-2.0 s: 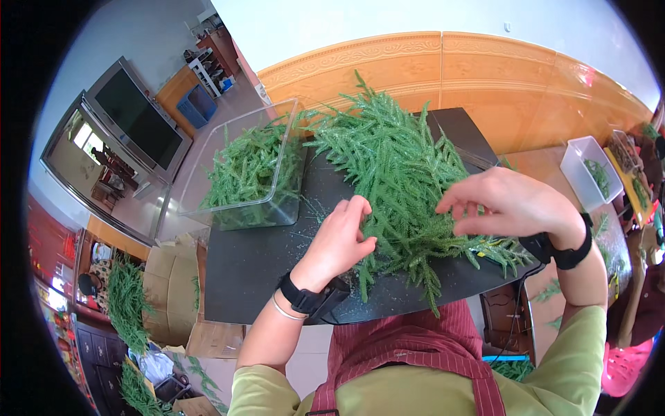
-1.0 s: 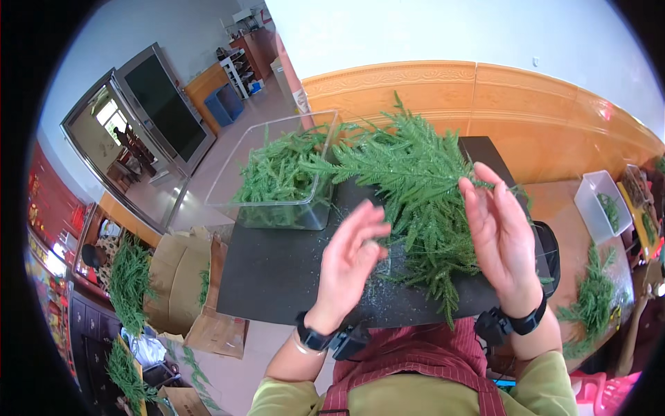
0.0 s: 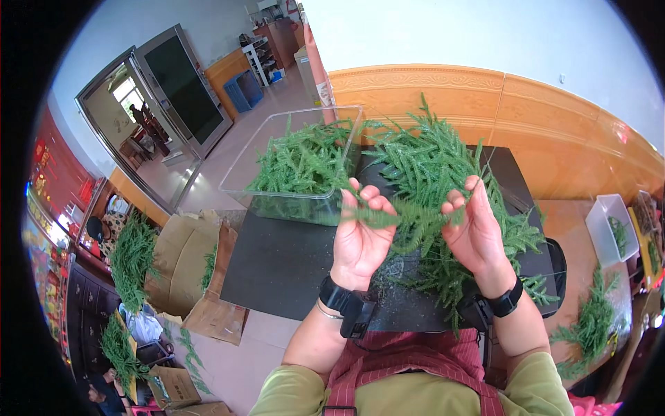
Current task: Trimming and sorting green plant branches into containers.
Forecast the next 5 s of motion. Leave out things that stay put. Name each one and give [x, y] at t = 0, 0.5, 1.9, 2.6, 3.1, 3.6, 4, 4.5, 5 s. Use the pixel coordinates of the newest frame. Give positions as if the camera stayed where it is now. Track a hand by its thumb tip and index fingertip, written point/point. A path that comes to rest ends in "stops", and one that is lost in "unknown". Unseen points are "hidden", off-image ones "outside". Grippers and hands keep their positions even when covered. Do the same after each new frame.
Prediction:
green fir sprig with wire stem: [410, 220] [420, 237] [441, 233] [444, 233] [442, 244] [444, 260] [442, 261] [462, 269] [468, 303]
left hand: [341, 192]/[353, 177] [394, 225]/[400, 214] [434, 220]/[431, 213] [434, 219]/[432, 216] [432, 222]/[432, 218] [439, 247]/[438, 242] [439, 240]/[440, 236] [456, 242]/[455, 235] [464, 274]/[463, 265]
right hand: [482, 186]/[464, 180] [454, 224]/[420, 199] [444, 224]/[445, 209] [446, 228]/[448, 211] [447, 227]/[446, 220] [449, 258]/[448, 253] [444, 257]/[455, 243] [466, 255]/[476, 243] [470, 297]/[479, 282]

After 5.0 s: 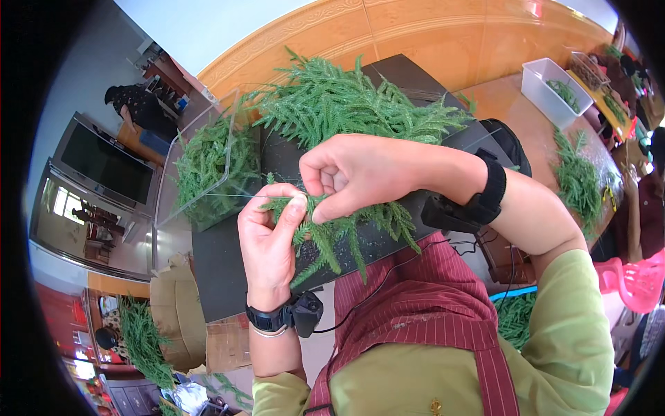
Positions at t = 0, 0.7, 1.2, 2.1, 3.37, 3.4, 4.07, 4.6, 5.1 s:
green fir sprig with wire stem: [327, 229] [317, 259] [277, 252] [273, 186] [313, 159] [315, 158] [279, 160] [286, 153] [292, 143]
left hand: [300, 199]/[295, 190] [281, 236]/[280, 229] [263, 227]/[263, 221] [266, 186]/[263, 181] [302, 159]/[300, 151] [304, 156]/[302, 149] [269, 147]/[268, 143] [282, 150]/[278, 146] [291, 149]/[284, 143]
right hand: [322, 220]/[328, 199] [301, 247]/[306, 224] [277, 237]/[277, 219] [276, 178]/[276, 178] [311, 156]/[312, 153] [312, 155]/[315, 151] [284, 138]/[291, 136] [287, 140]/[291, 150] [296, 141]/[296, 141]

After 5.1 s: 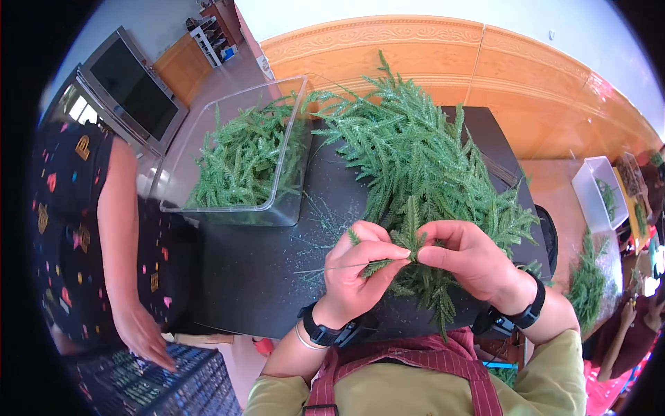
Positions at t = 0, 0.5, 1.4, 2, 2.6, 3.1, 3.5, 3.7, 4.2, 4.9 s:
green fir sprig with wire stem: [412, 253] [409, 263] [412, 253] [420, 249] [457, 283] [454, 260] [420, 255] [390, 255] [388, 252] [361, 256]
yellow and black needle-nose pliers: hidden hidden hidden hidden hidden [505, 279] [505, 279] [505, 279] [505, 279] [501, 296]
left hand: [405, 258]/[402, 252] [396, 240]/[394, 235] [393, 249]/[388, 238] [374, 291]/[305, 209] [446, 314]/[442, 294] [413, 269]/[413, 252] [373, 262]/[370, 244] [352, 265]/[346, 248] [352, 264]/[345, 247] [331, 266]/[329, 247]
right hand: [419, 255]/[414, 248] [417, 238]/[414, 222] [417, 250]/[423, 241] [452, 278]/[456, 287] [469, 303]/[477, 313] [587, 258]/[597, 248] [548, 276]/[552, 266] [535, 296]/[537, 279] [554, 263]/[562, 258] [514, 317]/[524, 298]

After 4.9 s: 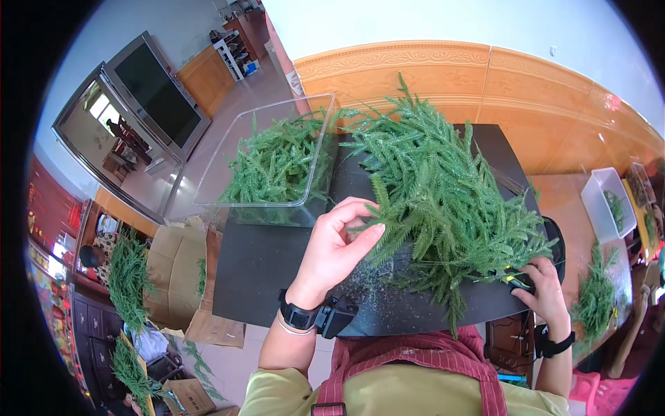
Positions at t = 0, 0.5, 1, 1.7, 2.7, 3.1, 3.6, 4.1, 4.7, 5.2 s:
green fir sprig with wire stem: [405, 218] [444, 205] [424, 213] [408, 205] [407, 199] [390, 186] [385, 179] [388, 198] [362, 201] [368, 201]
yellow and black needle-nose pliers: [511, 277] [522, 252] [537, 295] [512, 302] [433, 212] [416, 198] [403, 196] [421, 208] [423, 279] [420, 273]
left hand: [383, 226]/[382, 213] [415, 207]/[411, 197] [396, 225]/[394, 207] [398, 252]/[409, 249] [402, 258]/[414, 250] [392, 243]/[398, 233] [384, 240]/[391, 228] [373, 234]/[376, 222] [353, 247]/[363, 241] [360, 255]/[369, 246]
right hand: [524, 292]/[530, 274] [534, 264]/[542, 255] [544, 307]/[551, 299] [522, 328]/[503, 310] [428, 244]/[433, 215] [413, 232]/[418, 196] [408, 226]/[411, 193] [423, 240]/[429, 204] [433, 306]/[429, 299] [427, 299]/[424, 291]

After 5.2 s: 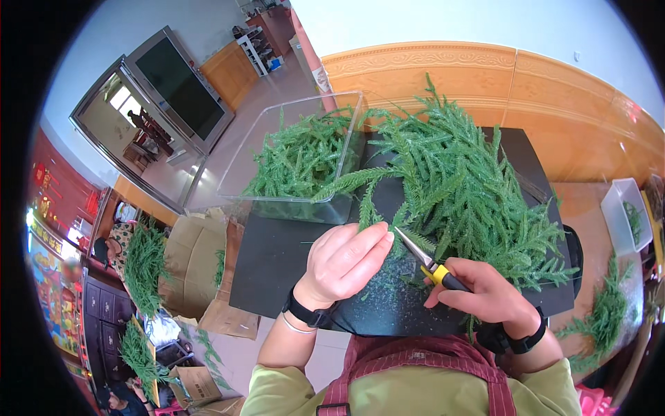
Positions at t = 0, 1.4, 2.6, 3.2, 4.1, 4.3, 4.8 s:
green fir sprig with wire stem: [390, 192] [417, 225] [420, 223] [423, 227] [425, 224] stops
yellow and black needle-nose pliers: [435, 271] [442, 262] [445, 257] [449, 263] stops
left hand: [377, 246]/[387, 237] [390, 231]/[391, 226] [395, 226]/[392, 218] [397, 230]/[397, 222] [402, 223]/[400, 217] [402, 225]/[399, 219] [405, 227]/[399, 222]
right hand: [439, 298]/[437, 289] [448, 287]/[442, 275] [453, 281]/[452, 272] [454, 285]/[447, 277] [455, 281]/[447, 271] [455, 283]/[445, 272] [460, 281]/[451, 269]

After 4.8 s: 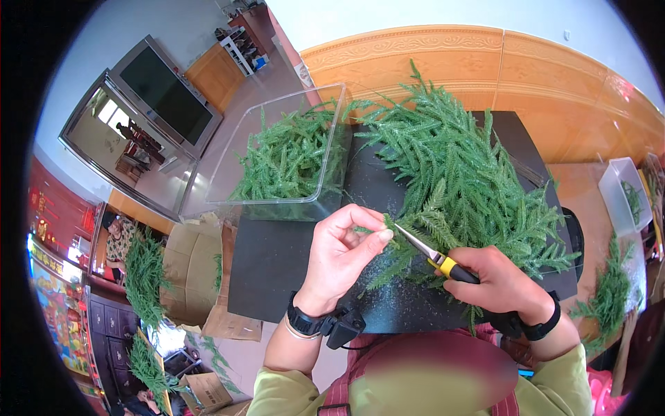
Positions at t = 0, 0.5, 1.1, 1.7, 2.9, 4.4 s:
green fir sprig with wire stem: [414, 232] [414, 232] [421, 239] [421, 238] [421, 243] [427, 245]
left hand: [387, 236]/[380, 230] [386, 237]/[383, 232] [389, 236]/[384, 229] [389, 241]/[386, 231] [388, 244]/[383, 237] [394, 250]/[387, 238]
right hand: [452, 288]/[443, 275] [450, 290]/[442, 279] [453, 293]/[443, 283] [449, 296]/[437, 287] [455, 289]/[447, 278] [454, 293]/[445, 283]

